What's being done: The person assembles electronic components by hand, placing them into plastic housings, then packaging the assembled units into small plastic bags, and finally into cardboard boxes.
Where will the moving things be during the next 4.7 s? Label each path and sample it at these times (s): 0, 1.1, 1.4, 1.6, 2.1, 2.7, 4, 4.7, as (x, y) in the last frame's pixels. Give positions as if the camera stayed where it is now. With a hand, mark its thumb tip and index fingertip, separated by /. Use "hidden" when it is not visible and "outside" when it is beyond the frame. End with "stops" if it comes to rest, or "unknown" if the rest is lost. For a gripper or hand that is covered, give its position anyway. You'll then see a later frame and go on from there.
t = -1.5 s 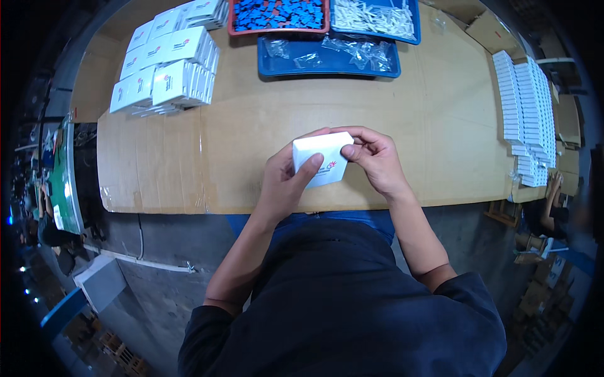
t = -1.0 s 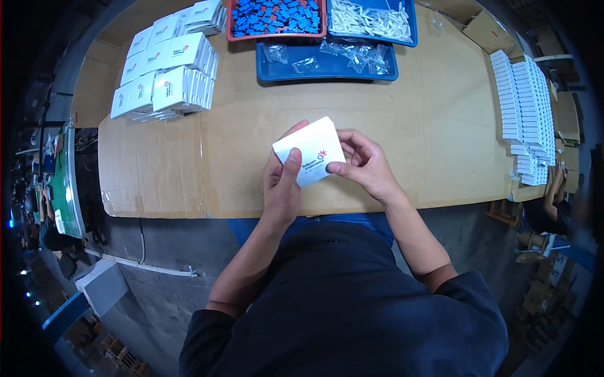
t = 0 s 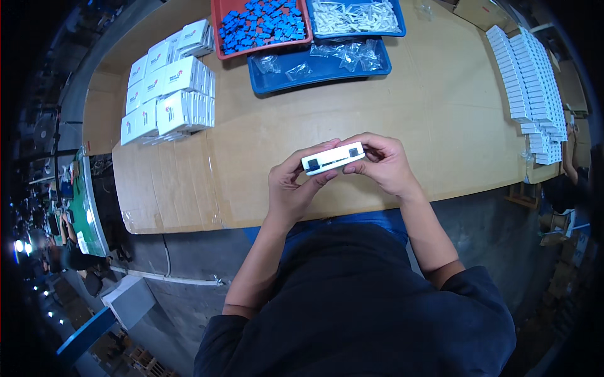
white plastic housing with logo: (333, 158) (336, 161) (334, 160) (331, 151) (336, 151) (344, 155) (382, 159) (500, 151)
left hand: (335, 174)/(330, 147) (335, 172)/(329, 155) (334, 171)/(327, 155) (333, 163)/(324, 143) (333, 165)/(328, 147) (323, 155)/(328, 143) (316, 164)/(331, 150) (379, 171)/(379, 157)
right hand: (345, 169)/(340, 146) (341, 170)/(339, 149) (340, 166)/(339, 152) (342, 160)/(341, 141) (345, 162)/(345, 146) (345, 165)/(343, 150) (390, 168)/(385, 123) (497, 152)/(509, 154)

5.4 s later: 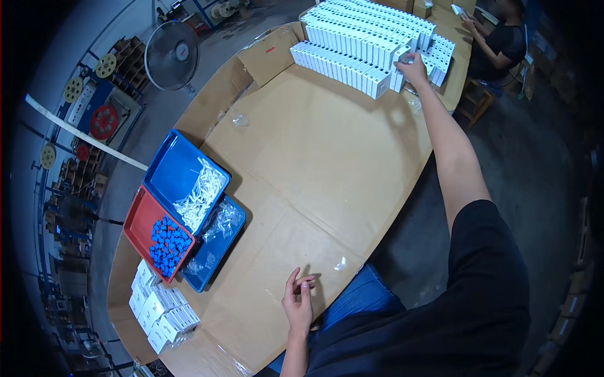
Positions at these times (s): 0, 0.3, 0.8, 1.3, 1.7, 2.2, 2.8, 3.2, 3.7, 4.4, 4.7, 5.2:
white plastic housing with logo: (145, 272) (145, 272) (145, 272) (145, 272) (145, 272) (145, 272) (147, 267) (146, 266) (126, 294) (254, 317) (270, 321) (277, 331)
left hand: (304, 283)/(298, 269) (304, 280)/(298, 267) (302, 278)/(295, 265) (263, 287)/(254, 276) (222, 327)/(218, 324) (217, 326)/(210, 326) (217, 323)/(209, 324) (218, 323)/(212, 324) (217, 323)/(211, 324) (235, 327)/(248, 310) (258, 331)/(272, 313) (260, 334)/(276, 316)
right hand: (393, 64)/(408, 54) (389, 67)/(400, 59) (394, 72)/(403, 61) (351, 212)/(352, 214) (277, 259)/(277, 254) (145, 271)/(135, 266) (159, 272)/(138, 259) (157, 273)/(138, 255) (146, 291)/(116, 299) (264, 312)/(238, 324) (280, 311)/(258, 304) (283, 348)/(258, 331)

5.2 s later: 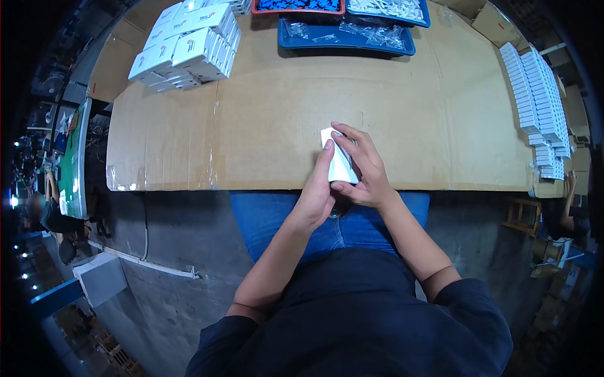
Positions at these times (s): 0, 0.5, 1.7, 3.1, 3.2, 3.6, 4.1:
white plastic housing with logo: (340, 157) (342, 157) (334, 157) (315, 154) (313, 151) (316, 152) (310, 158)
left hand: (324, 141)/(349, 144) (333, 144)/(352, 145) (323, 145)/(342, 144) (315, 153)/(303, 123) (317, 151)/(300, 121) (335, 166)/(298, 121) (318, 179)/(296, 128)
right hand: (330, 182)/(335, 134) (346, 184)/(340, 134) (350, 177)/(334, 134) (328, 172)/(323, 142) (331, 168)/(325, 139) (326, 158)/(319, 143) (316, 167)/(313, 146)

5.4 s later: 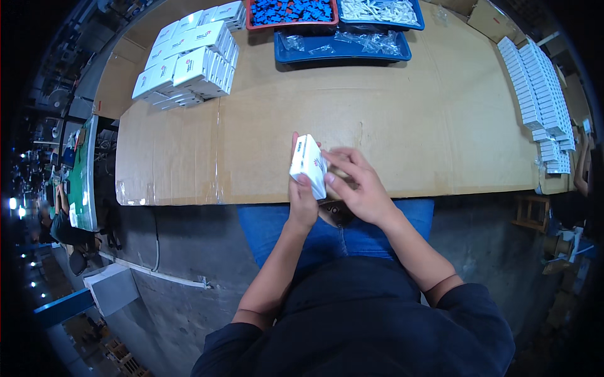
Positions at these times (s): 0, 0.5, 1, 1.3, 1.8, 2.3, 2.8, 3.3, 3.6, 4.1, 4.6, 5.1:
white plastic housing with logo: (309, 166) (331, 178) (336, 159) (321, 160) (316, 156) (316, 159) (312, 153) (323, 158) (317, 156) (318, 158) (308, 162) (313, 172)
left hand: (299, 173)/(299, 136) (304, 159)/(337, 152) (316, 165)/(331, 145) (318, 158)/(321, 142) (313, 155)/(319, 145) (313, 157)/(322, 151) (305, 152)/(314, 146) (336, 181)/(309, 130) (306, 156)/(307, 132) (306, 168)/(307, 132) (301, 173)/(290, 131) (326, 200)/(295, 140)
right hand: (329, 177)/(326, 152) (327, 205)/(322, 159) (347, 182)/(334, 142) (350, 165)/(332, 139) (331, 181)/(328, 153) (333, 178)/(329, 156) (333, 173)/(325, 152) (333, 167)/(325, 151) (325, 180)/(323, 148) (329, 183)/(327, 151) (335, 163)/(326, 143) (319, 176)/(317, 151)

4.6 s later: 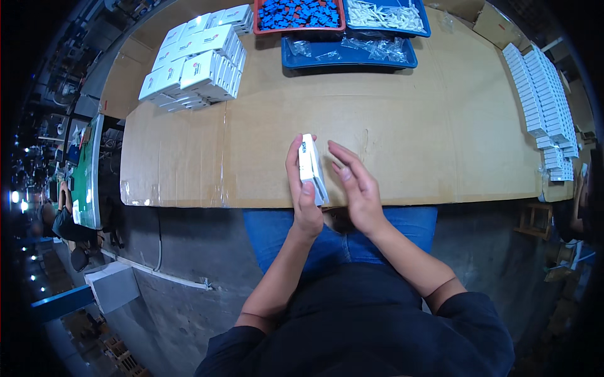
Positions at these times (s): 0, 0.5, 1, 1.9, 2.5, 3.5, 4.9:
white plastic housing with logo: (312, 169) (317, 179) (318, 190) (335, 180) (348, 183) (322, 169) (336, 167)
left hand: (305, 180)/(295, 137) (329, 208)/(300, 147) (305, 216)/(311, 158) (311, 164)/(338, 157) (328, 166)/(357, 163) (314, 164)/(330, 164) (337, 182)/(312, 136)
right hand: (339, 170)/(330, 149) (323, 183)/(322, 157) (321, 196)/(321, 168) (333, 212)/(335, 153) (343, 214)/(347, 162) (337, 189)/(334, 165) (342, 168)/(338, 154)

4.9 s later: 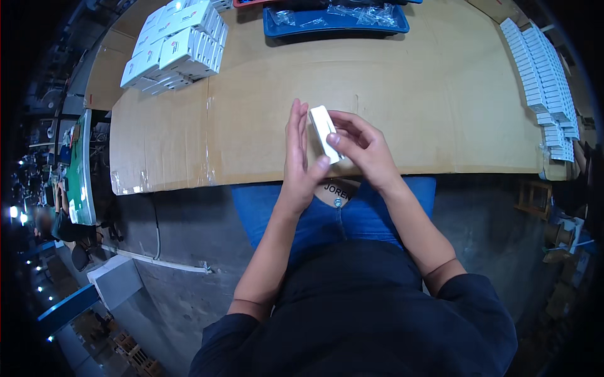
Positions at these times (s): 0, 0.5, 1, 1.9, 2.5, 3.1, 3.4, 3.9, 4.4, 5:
white plastic housing with logo: (325, 135) (308, 136) (305, 146) (310, 153) (307, 136) (328, 153) (336, 135) (308, 131) stops
left hand: (325, 150)/(298, 103) (292, 139)/(297, 108) (287, 151)/(296, 112) (309, 169)/(300, 120) (312, 158)/(285, 105) (300, 128)/(340, 127) (319, 133)/(335, 121) (295, 129)/(317, 125) (305, 130)/(314, 122) (306, 130)/(320, 129)
right hand: (331, 135)/(327, 121) (315, 163)/(315, 131) (315, 166)/(317, 133) (313, 157)/(310, 133) (328, 142)/(317, 126) (319, 186)/(322, 126) (350, 149)/(334, 110) (326, 156)/(319, 126) (325, 154)/(319, 125) (327, 152)/(322, 130)

